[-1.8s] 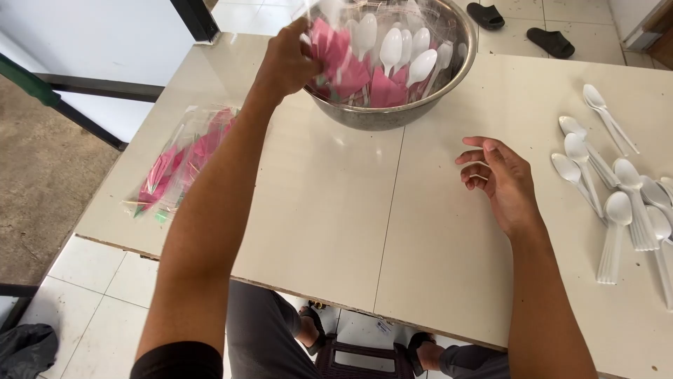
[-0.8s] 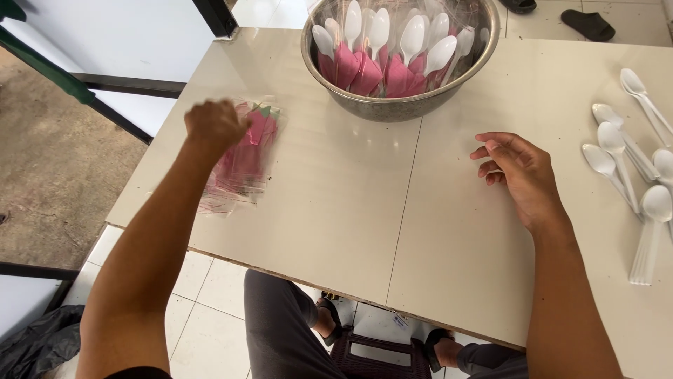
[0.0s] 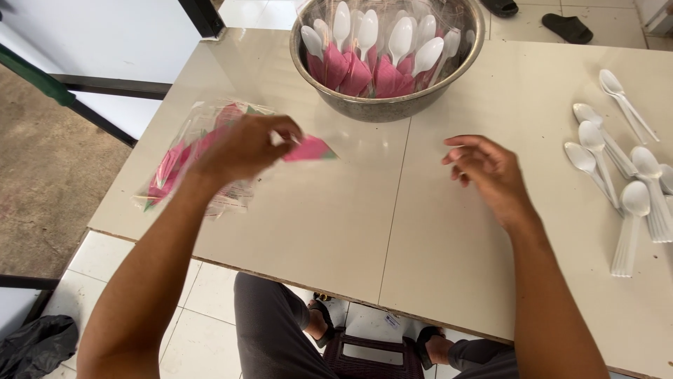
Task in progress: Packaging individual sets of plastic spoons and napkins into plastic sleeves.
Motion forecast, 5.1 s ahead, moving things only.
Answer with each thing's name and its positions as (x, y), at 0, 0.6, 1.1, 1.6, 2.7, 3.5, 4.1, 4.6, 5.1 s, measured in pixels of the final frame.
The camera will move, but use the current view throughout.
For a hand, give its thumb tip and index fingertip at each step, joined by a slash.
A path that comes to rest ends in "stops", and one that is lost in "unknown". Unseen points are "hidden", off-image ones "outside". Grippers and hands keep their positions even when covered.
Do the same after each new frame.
clear sleeve with pink napkin: (292, 147) (412, 152) (424, 152) (412, 175) (415, 176) (413, 162) (397, 171) (431, 142) (457, 123)
left hand: (288, 148)/(303, 142) (383, 144)/(386, 128) (424, 123)/(421, 123) (422, 154)/(420, 149) (430, 164)/(438, 152) (416, 138)/(423, 134) (412, 157)/(413, 152) (392, 151)/(398, 144) (388, 134)/(389, 127)
right hand: (454, 156)/(448, 141) (447, 166)/(444, 157) (426, 179)/(427, 176) (439, 146)/(460, 112) (449, 143)/(458, 113) (419, 181)/(415, 168) (427, 152)/(435, 127) (473, 134)/(473, 133) (499, 126)/(497, 112)

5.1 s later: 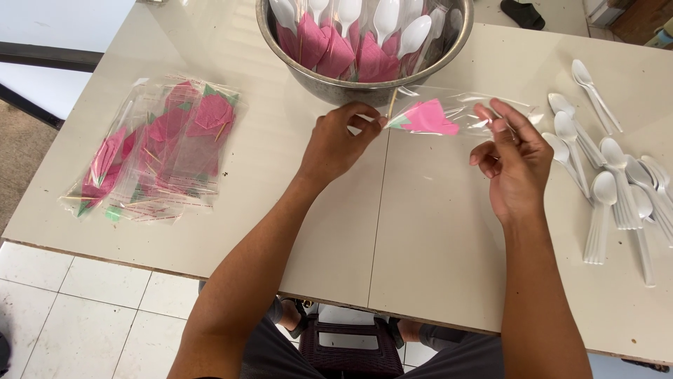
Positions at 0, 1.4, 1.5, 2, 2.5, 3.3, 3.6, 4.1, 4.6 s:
clear sleeve with pink napkin: (454, 115) (411, 115) (413, 117) (413, 117) (412, 117) (412, 118) (416, 122) (420, 130) (420, 129)
white plastic spoon: (600, 212) (600, 212) (600, 212) (600, 212) (600, 212) (625, 188) (587, 175) (522, 194) (519, 160)
left hand: (378, 124)/(378, 117) (401, 115)/(397, 93) (403, 118)/(397, 91) (398, 114)/(394, 91) (392, 113)/(391, 95) (391, 114)/(392, 96) (395, 121)/(398, 97) (402, 131)/(403, 103) (405, 135)/(405, 103)
right hand: (500, 120)/(496, 103) (451, 148)/(445, 136) (455, 145)/(450, 135) (471, 141)/(458, 133) (621, 186)/(632, 188) (628, 200)/(624, 193) (572, 179)/(649, 137) (553, 171)/(536, 173) (543, 166)/(553, 160)

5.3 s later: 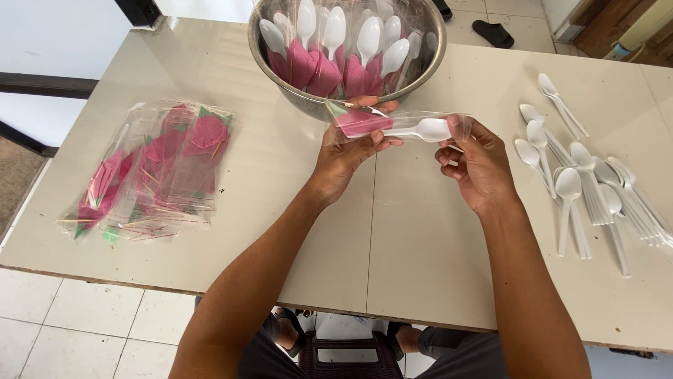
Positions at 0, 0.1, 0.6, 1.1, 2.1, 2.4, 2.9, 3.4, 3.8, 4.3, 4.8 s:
clear sleeve with pink napkin: (395, 124) (394, 123) (396, 127) (402, 135) (417, 164) (339, 60) (313, 19) (306, 28) (306, 25) (311, 51) (311, 51)
white plastic spoon: (410, 131) (410, 129) (431, 132) (393, 136) (419, 169) (341, 62) (318, 14) (307, 17) (305, 14) (309, 43) (309, 43)
clear sleeve with pink napkin: (200, 158) (200, 158) (200, 158) (200, 158) (200, 158) (200, 158) (200, 158) (200, 158) (200, 158) (200, 158) (213, 165)
left hand: (382, 134)/(377, 100) (379, 131)/(374, 98) (385, 135)/(378, 99) (396, 146)/(392, 106) (405, 195)/(416, 184) (348, 80)/(358, 84) (310, 48)/(303, 28) (301, 44)/outside (304, 46)/(302, 11) (243, 48)/(248, 55) (204, 149)/(186, 148)
right hand: (450, 118)/(443, 119) (460, 115)/(440, 118) (474, 134)/(469, 125) (445, 145)/(440, 139) (465, 134)/(457, 114) (496, 123)/(455, 124) (483, 127)/(440, 140) (460, 136)/(437, 144) (452, 142)/(437, 146) (455, 142)/(441, 145) (449, 150)/(438, 147)

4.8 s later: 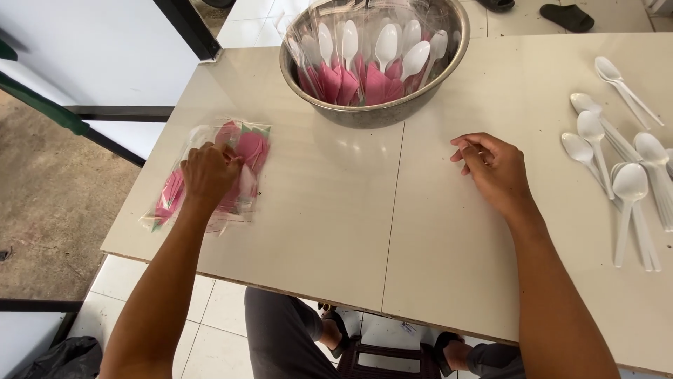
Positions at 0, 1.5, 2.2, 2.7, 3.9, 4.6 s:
clear sleeve with pink napkin: (245, 168) (320, 163) (386, 159) (411, 143) (393, 156) (378, 186)
left hand: (243, 156)/(231, 156) (323, 171)/(323, 160) (363, 135)/(360, 132) (413, 122)/(415, 119) (413, 174)/(397, 160) (411, 176)/(419, 176)
right hand: (464, 146)/(455, 143) (420, 170)/(427, 135) (425, 171)/(422, 161) (420, 180)/(415, 171) (444, 141)/(434, 165) (442, 142)/(432, 160)

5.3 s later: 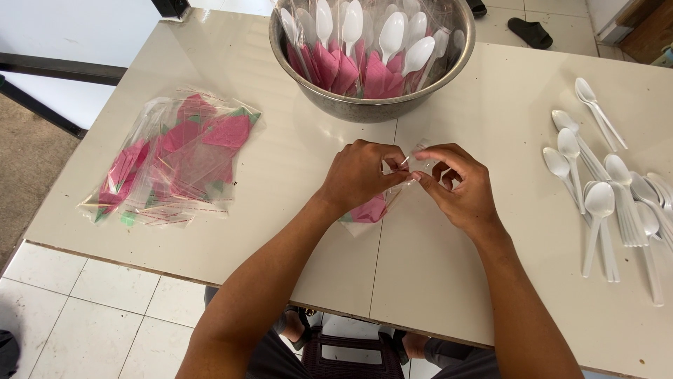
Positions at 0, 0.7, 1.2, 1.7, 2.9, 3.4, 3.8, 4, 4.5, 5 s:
clear sleeve with pink napkin: (387, 192) (442, 143) (448, 112) (416, 132) (409, 138) (409, 139) (412, 140) (417, 141) (420, 139) (425, 142)
white plastic spoon: (574, 165) (574, 165) (574, 165) (574, 165) (552, 138) (525, 169) (509, 150) (484, 153) (468, 146) (445, 147)
left hand: (402, 176)/(403, 170) (387, 147)/(392, 135) (407, 145)/(411, 125) (397, 113)/(394, 106) (393, 122)/(391, 124) (393, 123)/(391, 125) (396, 126)/(394, 124) (398, 131)/(393, 120) (408, 145)/(401, 111) (415, 154)/(408, 114)
right hand: (415, 173)/(415, 157) (474, 148)/(473, 142) (491, 139)/(474, 126) (445, 171)/(433, 157) (521, 143)/(589, 107) (546, 142)/(526, 142) (539, 151)/(539, 144) (530, 146)/(519, 140) (513, 148)/(502, 129) (493, 138)/(491, 136)

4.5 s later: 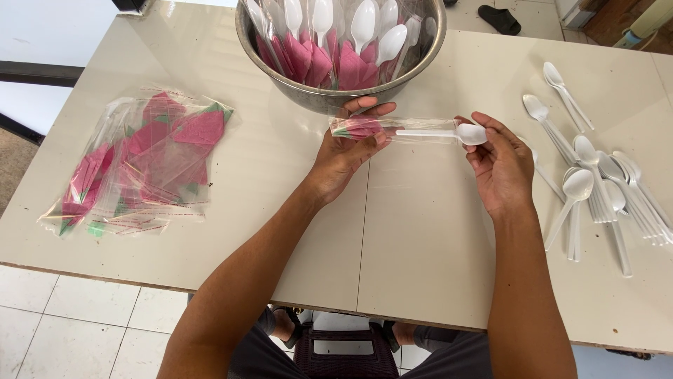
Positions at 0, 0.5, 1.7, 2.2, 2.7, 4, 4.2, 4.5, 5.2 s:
clear sleeve with pink napkin: (395, 130) (401, 132) (400, 148) (387, 192) (397, 146) (322, 26) stops
white plastic spoon: (444, 134) (422, 136) (403, 151) (398, 188) (400, 141) (325, 23) stops
clear sleeve with pink napkin: (186, 148) (186, 148) (186, 148) (186, 148) (186, 148) (186, 148) (186, 148) (177, 153) (285, 96)
left hand: (384, 136)/(375, 102) (391, 145)/(383, 105) (351, 102)/(390, 129) (394, 203)/(400, 189) (401, 158)/(401, 148) (380, 141)/(382, 159) (377, 154)/(359, 156) (377, 144)/(383, 156) (362, 122)/(371, 133)
right hand: (487, 133)/(475, 115) (467, 124)/(466, 123) (438, 149)/(444, 133) (420, 170)/(426, 155) (433, 157)/(445, 122) (371, 65)/(391, 43) (286, 39)/(277, 36) (220, 140)/(187, 118) (314, 116)/(309, 89)

